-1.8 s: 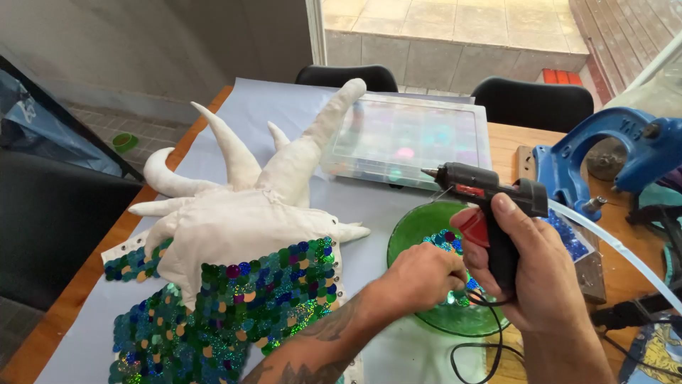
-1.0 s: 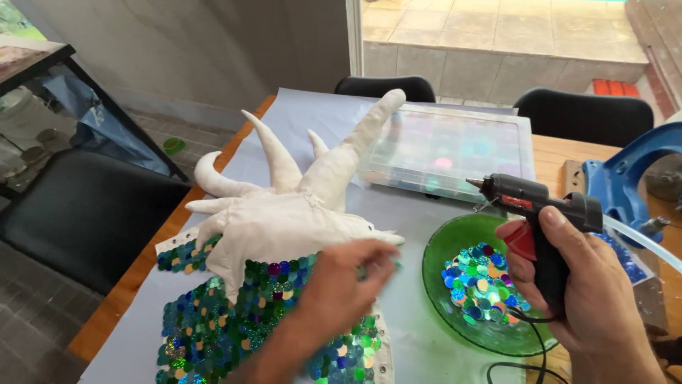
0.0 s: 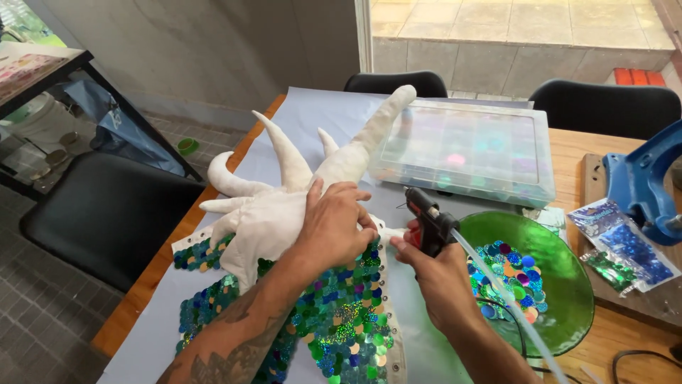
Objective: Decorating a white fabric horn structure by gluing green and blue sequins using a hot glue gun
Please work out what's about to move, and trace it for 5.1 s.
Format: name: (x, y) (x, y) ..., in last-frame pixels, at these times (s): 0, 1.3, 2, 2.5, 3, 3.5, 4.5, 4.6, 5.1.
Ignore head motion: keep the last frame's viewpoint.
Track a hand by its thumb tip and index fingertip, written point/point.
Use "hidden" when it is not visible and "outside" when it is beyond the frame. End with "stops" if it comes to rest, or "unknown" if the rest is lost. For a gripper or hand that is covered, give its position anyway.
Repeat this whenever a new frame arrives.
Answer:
black hot glue gun: (430, 221) (422, 213) (420, 212) (420, 212) (419, 215) (405, 238) (404, 239) (404, 240) (409, 234)
left hand: (372, 233)/(373, 235) (350, 254)/(372, 242) (351, 260)/(368, 241) (347, 255)/(367, 243) (349, 230)/(355, 219) (344, 232)/(353, 219) stops
right hand: (394, 239)/(404, 227) (388, 238)/(398, 221) (386, 238)/(396, 220) (387, 238)/(397, 220) (394, 230)/(394, 223) (399, 236)/(391, 281) (394, 241)/(405, 289) (393, 241)/(403, 288) (396, 236)/(394, 266)

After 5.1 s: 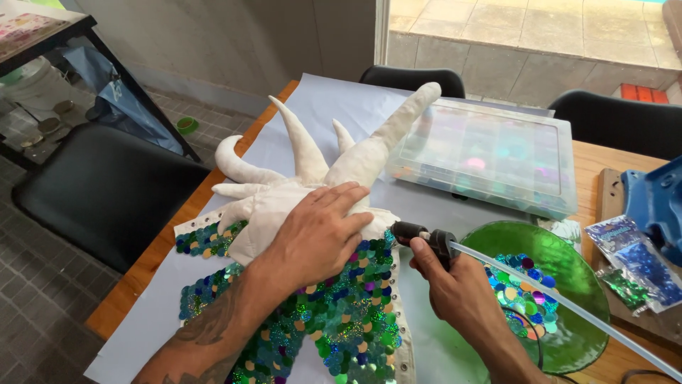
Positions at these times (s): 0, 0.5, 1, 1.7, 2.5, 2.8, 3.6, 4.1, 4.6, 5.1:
black hot glue gun: (428, 239) (569, 216) (616, 216) (612, 216) (627, 213) (537, 217) (434, 249) (441, 216) (438, 215) (424, 215)
plain green sequin: hidden hidden hidden hidden (518, 273) (460, 249) (396, 286) (380, 249) (388, 239) (386, 239)
left hand: (360, 233)/(370, 218) (467, 270)/(463, 270) (500, 326)/(518, 300) (535, 297)/(526, 281) (523, 273)/(515, 278) (461, 250)/(453, 254) (403, 291)/(400, 293) (381, 251)/(377, 252) (390, 242)/(390, 235) (370, 219)/(366, 212)
right hand: (417, 240)/(409, 271) (575, 222)/(516, 233) (629, 215)/(555, 223) (619, 215)/(547, 223) (634, 211)/(561, 224) (485, 243)/(497, 226) (406, 278)/(405, 270) (411, 235)/(414, 229) (402, 232)/(409, 221) (394, 239)/(406, 222)

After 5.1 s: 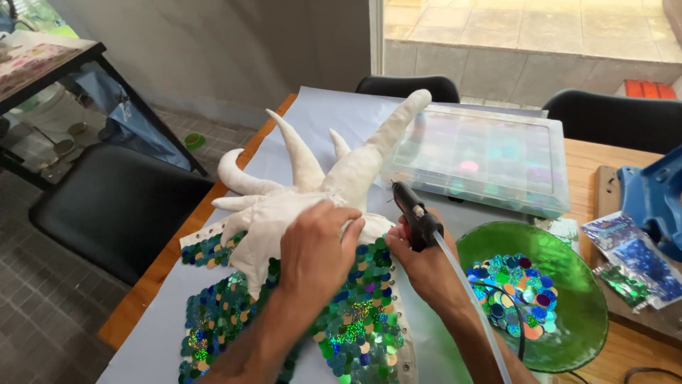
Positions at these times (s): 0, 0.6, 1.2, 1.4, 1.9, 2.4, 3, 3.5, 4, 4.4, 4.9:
black hot glue gun: (416, 217) (399, 217) (427, 211) (419, 214) (413, 215) (415, 215) (424, 214) (588, 212) (615, 209) stops
green glitter sequin: hidden hidden (380, 239) (378, 239) (350, 229) (317, 217) stops
left hand: (362, 223)/(358, 216) (378, 233)/(354, 211) (376, 234)/(353, 210) (378, 232)/(354, 211) (356, 211)/(354, 204) (328, 206)/(345, 197) (337, 235)/(348, 217) (423, 295)/(430, 282) (495, 278)/(512, 280) (488, 277)/(494, 284) (510, 306)/(524, 296)
right hand: (388, 242)/(399, 225) (379, 237)/(391, 222) (398, 230)/(414, 216) (379, 235)/(405, 220) (376, 240)/(406, 222) (375, 237)/(407, 220) (386, 228)/(410, 220) (534, 210)/(535, 204) (557, 208)/(558, 222) (566, 206)/(566, 205) (561, 208)/(559, 220)

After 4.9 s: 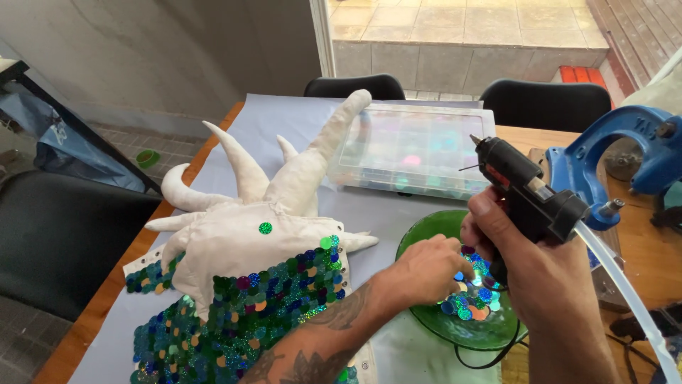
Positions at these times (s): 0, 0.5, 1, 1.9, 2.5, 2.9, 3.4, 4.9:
black hot glue gun: (526, 193) (517, 193) (519, 194) (356, 251) (354, 247) (355, 248) (355, 247) (369, 233)
dark green sequin: hidden hidden (438, 260) hidden hidden hidden hidden (317, 242)
left hand: (460, 292)/(473, 281) (437, 282)/(440, 281) (431, 260)/(435, 261) (279, 272)/(295, 263) (274, 268)/(294, 254) (273, 268)/(292, 256) (274, 268)/(292, 259) (315, 241)/(313, 245)
right hand: (478, 196)/(479, 208) (471, 199)/(472, 212) (470, 200)/(469, 206) (343, 256)/(348, 290) (344, 250)/(351, 291) (345, 250)/(355, 293) (344, 251)/(361, 296) (355, 233)/(365, 277)

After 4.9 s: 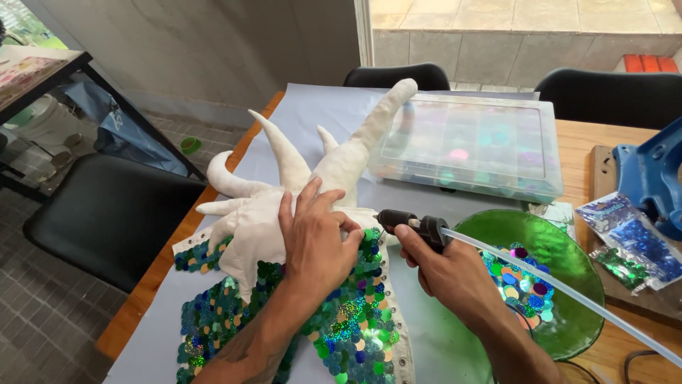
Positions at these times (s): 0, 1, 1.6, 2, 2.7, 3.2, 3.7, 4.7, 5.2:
black hot glue gun: (417, 227) (422, 224) (405, 220) (400, 221) (401, 222) (404, 220) (404, 222) (429, 213) (643, 218)
left hand: (358, 232)/(356, 236) (357, 234)/(355, 236) (355, 235)/(354, 234) (355, 235)/(353, 234) (353, 233)/(345, 230) (341, 248)/(361, 243) (336, 245)/(355, 244) (356, 242)/(379, 222) (512, 278)/(512, 273)
right hand: (402, 227)/(411, 272) (406, 224)/(411, 268) (384, 238)/(389, 231) (381, 240)/(386, 232) (379, 240)/(385, 232) (377, 245)/(379, 234) (379, 250)/(381, 240) (411, 236)/(411, 217) (578, 241)/(556, 238)

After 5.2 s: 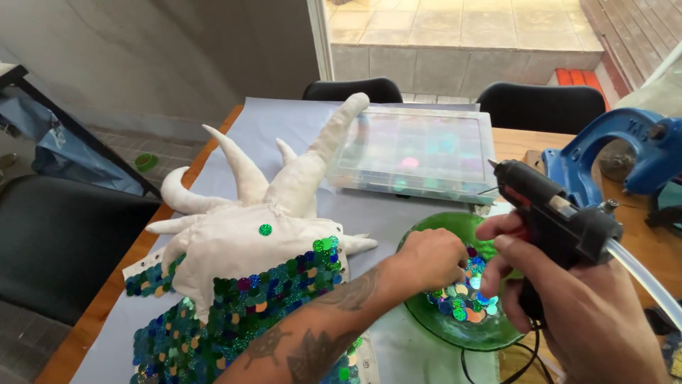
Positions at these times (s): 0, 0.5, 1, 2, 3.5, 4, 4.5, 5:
black hot glue gun: (549, 215) (507, 213) (352, 259) (345, 256) (359, 222) stops
blue-green sequin: hidden (466, 266) hidden hidden (308, 248) stops
left hand: (460, 277)/(461, 272) (461, 279)/(450, 275) (285, 252)/(286, 257) (290, 246)/(290, 244) (306, 247)/(305, 247) (301, 245)/(302, 243) (299, 244)/(296, 228) (302, 253)/(286, 204)
right hand: (501, 239)/(483, 237) (466, 231)/(464, 237) (343, 260)/(347, 302) (336, 262)/(348, 303) (327, 225)/(327, 243) (326, 233)/(325, 249) stops

